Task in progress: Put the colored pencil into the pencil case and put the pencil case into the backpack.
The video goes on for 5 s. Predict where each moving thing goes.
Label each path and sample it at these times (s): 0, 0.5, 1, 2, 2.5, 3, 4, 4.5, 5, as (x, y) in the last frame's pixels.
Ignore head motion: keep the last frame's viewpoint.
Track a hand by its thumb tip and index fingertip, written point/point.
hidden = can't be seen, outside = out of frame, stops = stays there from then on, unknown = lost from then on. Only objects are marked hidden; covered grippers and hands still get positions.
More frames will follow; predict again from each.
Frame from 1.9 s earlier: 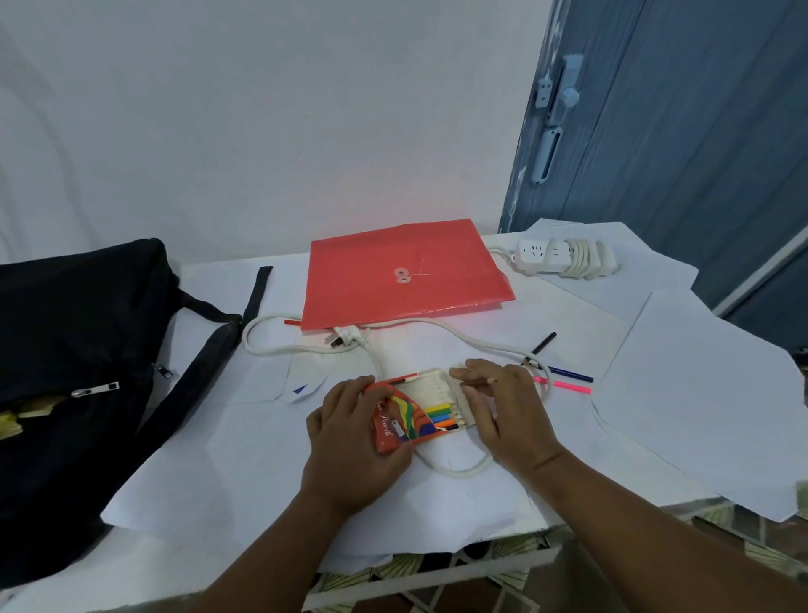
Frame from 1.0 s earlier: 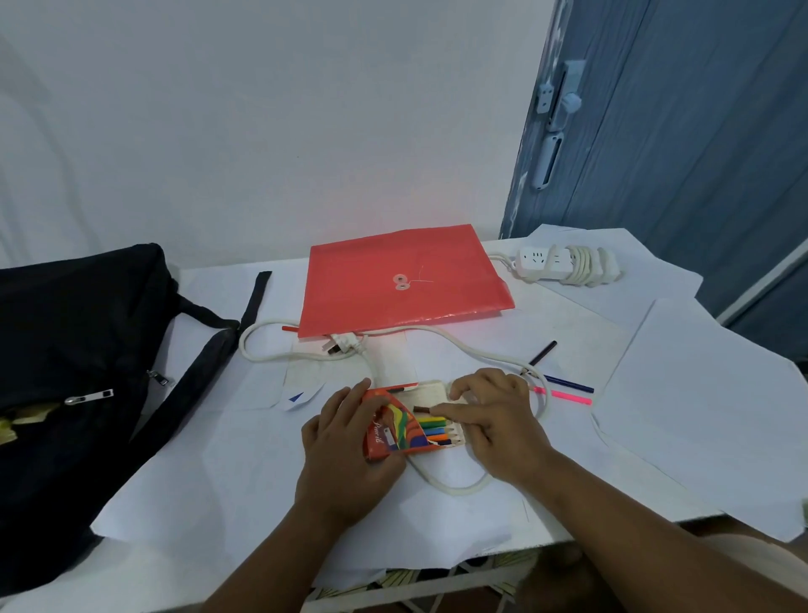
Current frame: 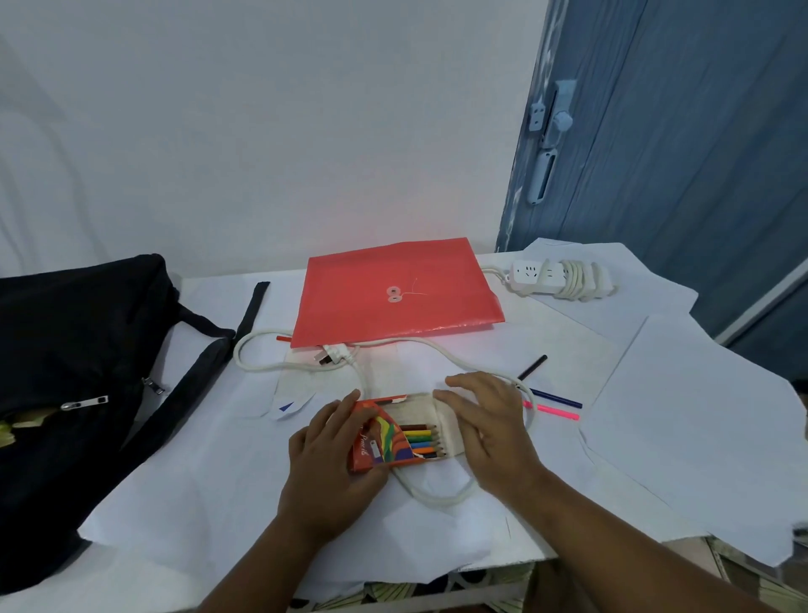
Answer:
black colored pencil: (532, 369) (531, 350) (530, 329) (424, 422) (424, 422) (424, 422) (424, 422) (424, 422) hidden
dark blue colored pencil: (555, 398) (555, 398) (555, 398) (555, 398) (516, 385) (442, 390) (420, 418) stops
pink colored pencil: (553, 411) (553, 411) (553, 411) (553, 411) (553, 411) (553, 411) (533, 389) (470, 371) (411, 413)
right hand: (468, 412)/(438, 389) (529, 383)/(511, 375) (532, 338)/(526, 320) (456, 407)/(423, 388) (530, 384)/(522, 384) (446, 384)/(447, 369) (540, 392)/(521, 373) (480, 364)/(485, 335) (453, 421)/(417, 410)

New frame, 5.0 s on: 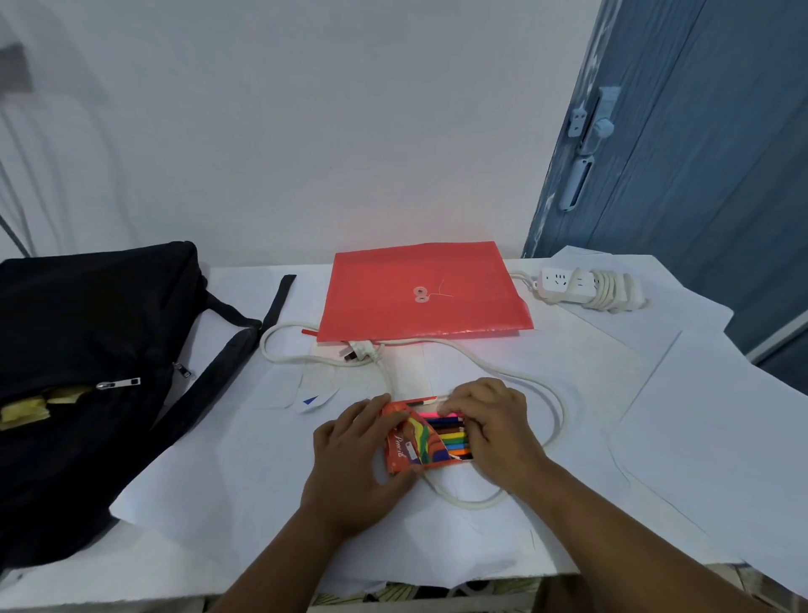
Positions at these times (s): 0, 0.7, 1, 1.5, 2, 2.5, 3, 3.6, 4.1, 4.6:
orange colored-pencil case: (425, 435) (426, 434) (426, 436) (426, 435) (428, 434) (433, 438) (432, 436) (429, 437) (426, 424) (426, 412)
pink colored pencil: (438, 415) (441, 415) (441, 415) (441, 415) (441, 415) (441, 415) (441, 415) (441, 415) (430, 402) (429, 391)
red colored pencil: (311, 332) (311, 332) (319, 337) (330, 345) (280, 324) (445, 394) (441, 409) (435, 411) hidden hidden
left hand: (418, 464)/(405, 409) (330, 353)/(336, 354) (294, 326)/(316, 309) (314, 339)/(316, 341) (245, 325)/(264, 326) (426, 395)/(438, 391) (415, 424)/(415, 402) (416, 427)/(414, 401) (408, 421)/(407, 398) (438, 456)/(414, 385)
right hand: (477, 425)/(442, 412) (472, 421)/(441, 406) (470, 422)/(442, 408) (468, 419)/(442, 409) (473, 414)/(443, 399) (464, 406)/(457, 398) (471, 417)/(451, 402) (487, 415)/(456, 408) (472, 398)/(455, 386) (457, 404)/(454, 386)

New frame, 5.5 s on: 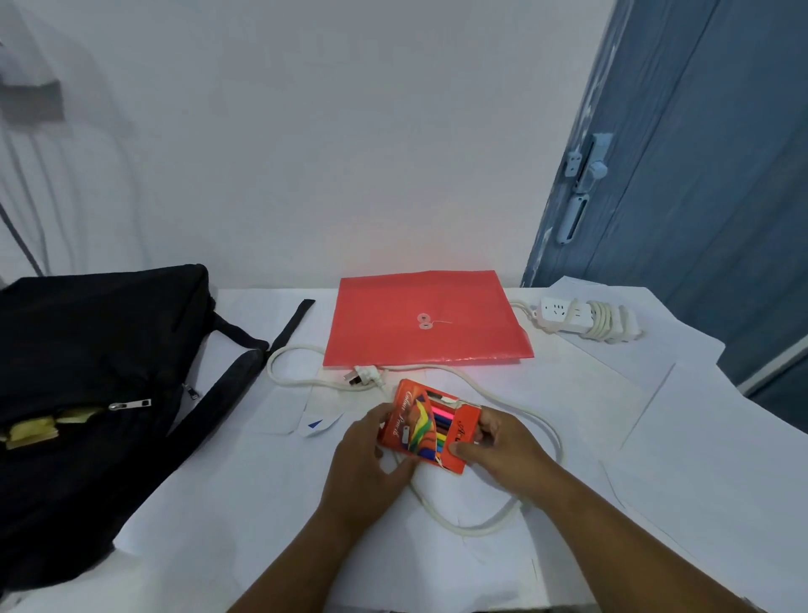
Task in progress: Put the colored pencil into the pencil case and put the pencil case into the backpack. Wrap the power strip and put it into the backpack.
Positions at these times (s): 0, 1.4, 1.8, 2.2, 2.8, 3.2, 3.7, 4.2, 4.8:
orange colored-pencil case: (429, 426) (117, 439) (82, 432) (71, 445) (23, 458) (13, 387) (61, 342) (92, 355) hidden
pink colored pencil: (442, 412) (129, 419) (91, 414) (81, 428) (37, 440) (20, 374) hidden hidden hidden
black backpack: hidden outside outside (36, 426) outside outside (4, 390) (19, 399) (54, 382)
left hand: (422, 455)/(402, 408) (17, 467)/(55, 419) outside (47, 493)/(48, 407) outside outside outside outside (84, 383)/(56, 391)
right hand: (451, 449)/(448, 419) (137, 446)/(134, 428) (96, 443)/(101, 421) (81, 457)/(89, 438) (16, 485)/(41, 458) outside/(30, 387) (53, 346)/(51, 342) (81, 354)/(108, 349) (100, 413)/(107, 412)

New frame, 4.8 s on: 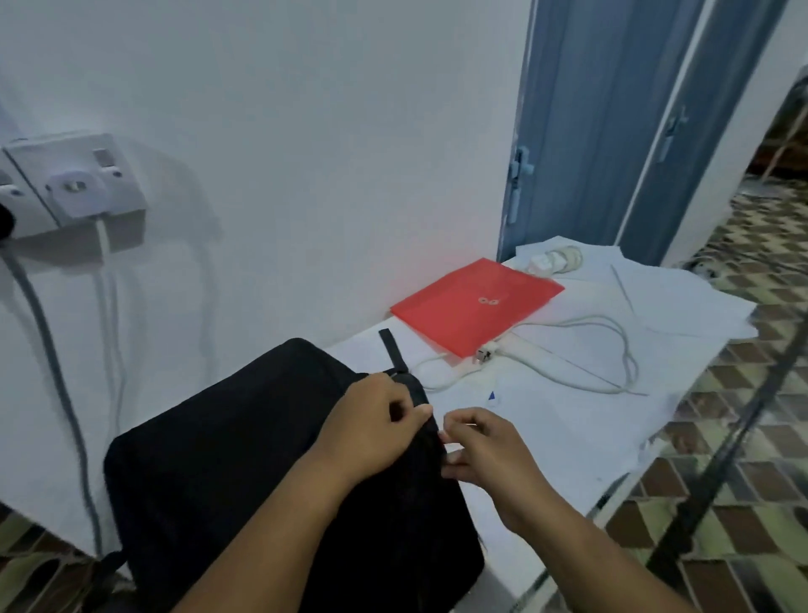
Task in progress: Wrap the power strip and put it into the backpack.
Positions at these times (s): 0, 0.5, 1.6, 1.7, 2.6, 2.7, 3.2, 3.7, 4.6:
black backpack: (290, 487) (324, 487) stops
white power strip with cord: (553, 262) (553, 262) (553, 262) (561, 263) (571, 230) (569, 228) (573, 296) (544, 359) (533, 351)
red plastic envelope folder: (480, 303) (480, 303) (480, 303) (480, 303) (480, 303) (480, 303) (480, 303) (480, 303) (520, 287)
left hand: (430, 405)/(407, 428) (593, 349)/(597, 360) (571, 269)/(556, 248) (565, 270)/(544, 243) (591, 247)/(583, 215) (593, 247)/(581, 216) (619, 262)/(596, 272) (564, 339)/(552, 338) (540, 330)/(552, 320)
right hand: (447, 425)/(440, 427) (653, 343)/(646, 349) (595, 261)/(595, 248) (585, 257)/(586, 244) (603, 219)/(589, 202) (609, 219)/(598, 192) (622, 307)/(600, 245) (585, 306)/(581, 305) (572, 249)/(570, 257)

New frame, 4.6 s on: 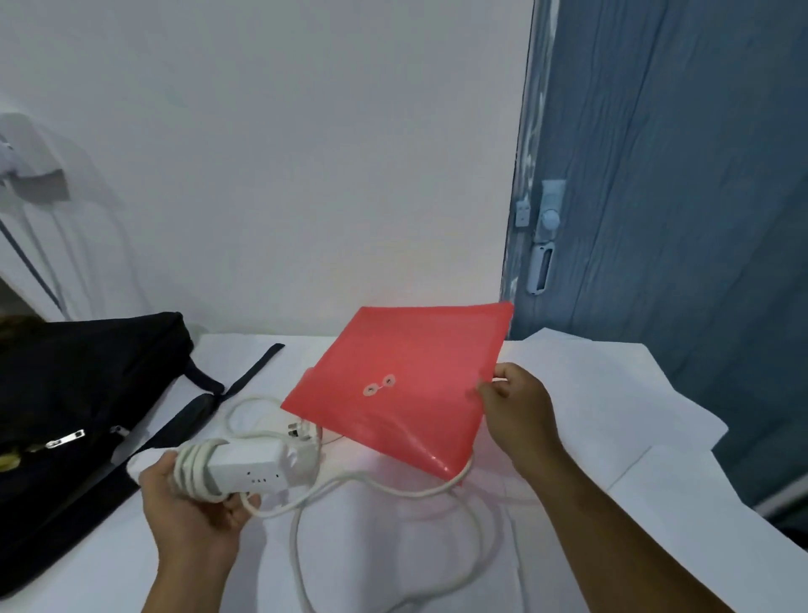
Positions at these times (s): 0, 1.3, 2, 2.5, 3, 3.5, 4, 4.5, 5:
white power strip with cord: (217, 466) (232, 474) (184, 440) (256, 420) (264, 400) (216, 396) (211, 403) (195, 394) (220, 406)
red plastic envelope folder: (404, 383) (512, 438) stops
left hand: (190, 448)/(225, 448) (198, 451)/(247, 444) (164, 442)/(187, 412) (208, 446)/(240, 430) (227, 411)/(261, 385) (185, 400)/(215, 389) (182, 411)/(207, 385) (168, 400)/(198, 389) (187, 411)/(207, 410)
right hand: (481, 376)/(478, 385) (298, 515)/(311, 477) (209, 464)/(196, 403) (278, 434)/(333, 370) (265, 398)/(304, 354) (211, 404)/(229, 387) (203, 410)/(233, 389) (194, 395)/(250, 358) (200, 410)/(249, 382)

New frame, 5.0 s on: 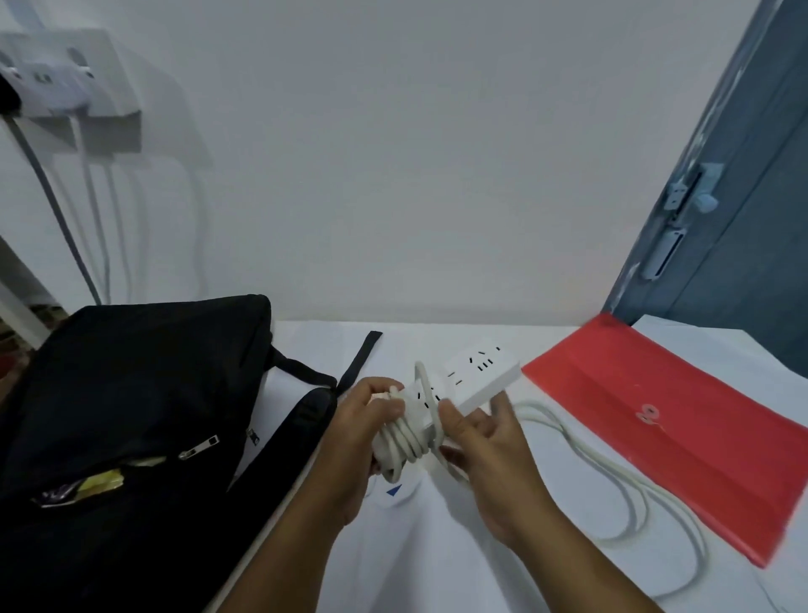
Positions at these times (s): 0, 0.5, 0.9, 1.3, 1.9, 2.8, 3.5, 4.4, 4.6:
white power strip with cord: (444, 401) (429, 399) (432, 402) (434, 399) (395, 398) (414, 435) (433, 422) (405, 387) (378, 375)
left hand: (401, 409)/(407, 406) (395, 392)/(390, 403) (411, 394)/(404, 392) (408, 393)/(411, 395) (378, 393)/(374, 395) (410, 446)/(401, 419) (391, 441)/(406, 407) (390, 396)/(380, 387) (366, 389)/(353, 382)
right hand: (440, 406)/(450, 373) (418, 419)/(414, 404) (422, 411)/(417, 418) (427, 412)/(458, 448) (437, 444)/(442, 453) (431, 403)/(423, 395) (488, 392)/(476, 387) (436, 444)/(441, 450) (456, 428)/(446, 420)

